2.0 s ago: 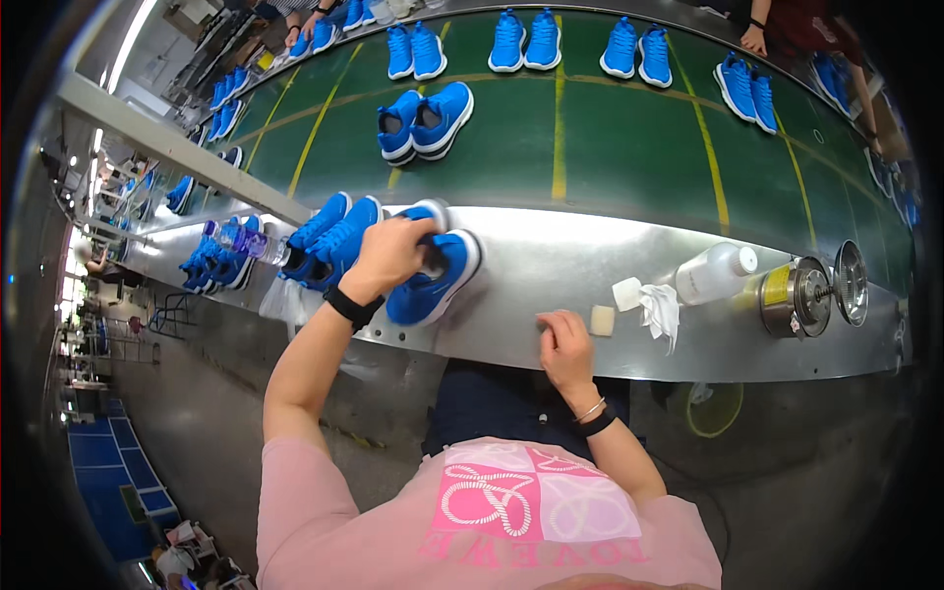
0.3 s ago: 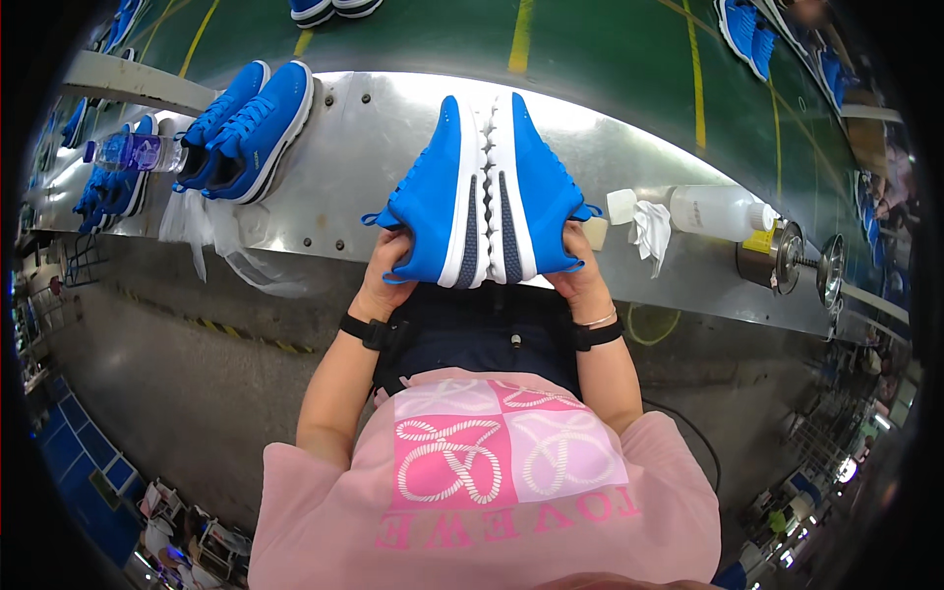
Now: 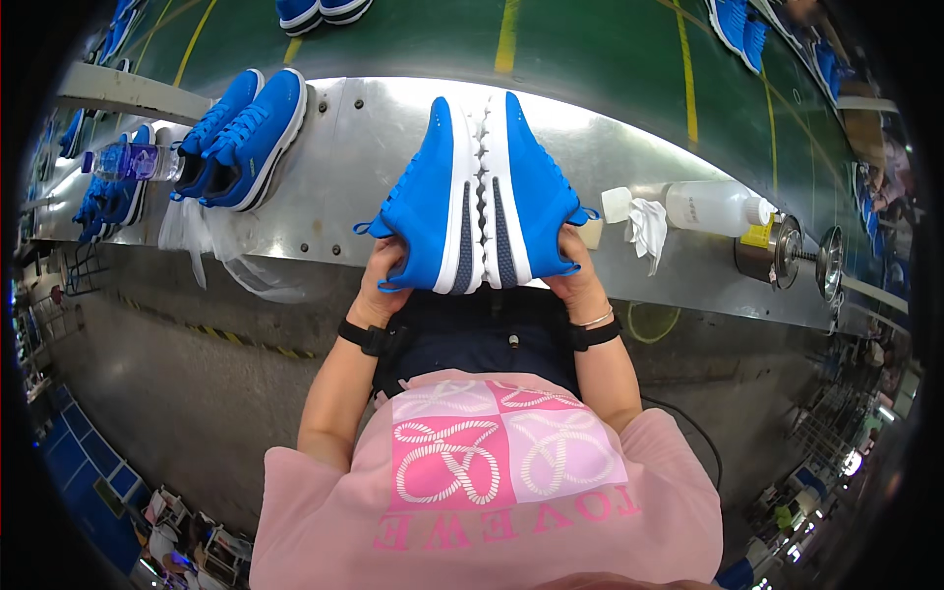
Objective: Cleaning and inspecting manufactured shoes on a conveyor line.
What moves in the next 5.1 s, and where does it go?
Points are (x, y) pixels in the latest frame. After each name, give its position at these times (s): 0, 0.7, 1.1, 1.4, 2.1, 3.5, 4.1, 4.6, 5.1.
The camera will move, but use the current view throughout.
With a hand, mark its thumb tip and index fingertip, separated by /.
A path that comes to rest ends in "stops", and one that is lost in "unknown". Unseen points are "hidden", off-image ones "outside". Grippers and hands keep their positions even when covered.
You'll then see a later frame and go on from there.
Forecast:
blue sneaker with white sole: (429, 202) (427, 208) (409, 202) (412, 194) (434, 199) (429, 202) stops
blue sneaker with white sole: (525, 192) (544, 200) (545, 204) (543, 197) (509, 193) stops
crumpled white cloth: (646, 230) (646, 230) (646, 230) (646, 230) (646, 230) (646, 230) (646, 230) (637, 218) (549, 245)
left hand: (406, 249)/(415, 220) (393, 265)/(408, 235) (381, 262)/(361, 197) (389, 261)/(367, 204) (397, 205)/(388, 174) (406, 191)/(399, 177) (393, 196)/(387, 163) (517, 293)/(530, 234) (518, 274)/(509, 248)
right hand: (547, 228)/(528, 212) (577, 231)/(546, 205) (566, 257)/(575, 196) (556, 261)/(575, 211) (530, 212)/(544, 177) (563, 188)/(552, 159) (585, 194)/(571, 180) (644, 218)/(645, 209) (560, 259)/(561, 245)

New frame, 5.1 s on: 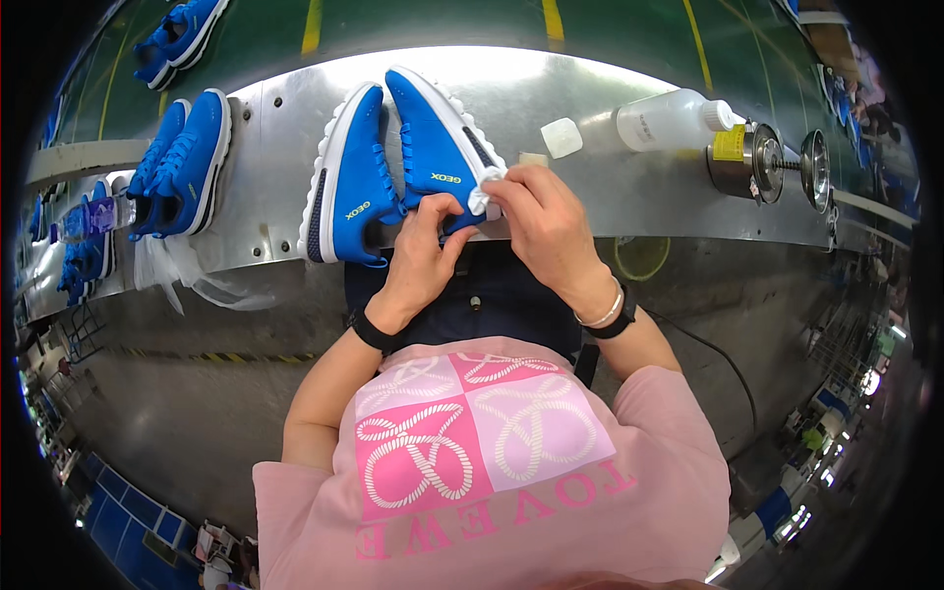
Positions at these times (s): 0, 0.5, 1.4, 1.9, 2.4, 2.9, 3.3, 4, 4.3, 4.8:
blue sneaker with white sole: (348, 177) (348, 177) (348, 177) (348, 177) (348, 177) (348, 177) (357, 171) (313, 156) (308, 129) outside
blue sneaker with white sole: (440, 147) (445, 139) (468, 118) (457, 116) (460, 127) (441, 150) (447, 135) (402, 146) (393, 140) outside
crumpled white cloth: (485, 193) (479, 193) (526, 174) (508, 139) (557, 209) (588, 175) stops
left hand: (468, 231)/(451, 206) (472, 226)/(457, 201) (508, 203)/(507, 179) (504, 202)/(502, 178) (495, 204)/(488, 183) (459, 242)/(461, 217) (369, 229)/(311, 172) (368, 265)/(362, 212) (353, 213)/(333, 181) (272, 11)/outside
right hand: (503, 205)/(499, 191) (502, 210)/(490, 189) (536, 174)/(532, 160) (525, 145)/(522, 134) (564, 217)/(561, 207) (492, 196)/(506, 138) (452, 192)/(445, 134) (433, 187)/(422, 154) (446, 164)/(435, 151) (447, 161)/(440, 161)

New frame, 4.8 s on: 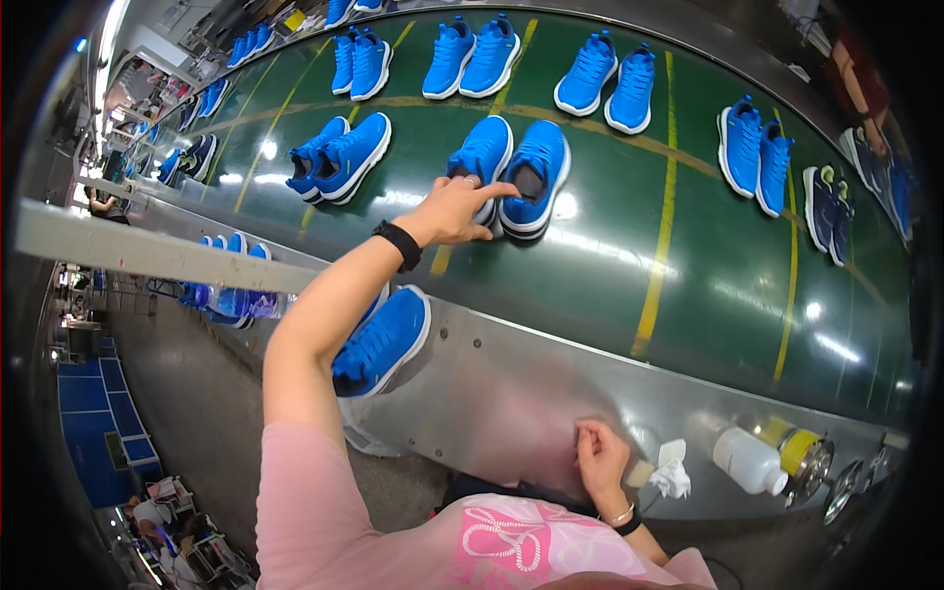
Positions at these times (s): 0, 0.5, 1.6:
blue sneaker with white sole: (478, 162) (482, 186) hidden
blue sneaker with white sole: (535, 177) (534, 203) (534, 203)
pair of blue sneakers: (470, 59) (470, 59) (589, 147)
left hand: (491, 224)/(500, 194) (509, 53)/(505, 16) (556, 211)/(580, 155)
right hand: (585, 430)/(580, 427) (586, 463)/(589, 453) (602, 429)/(594, 430)

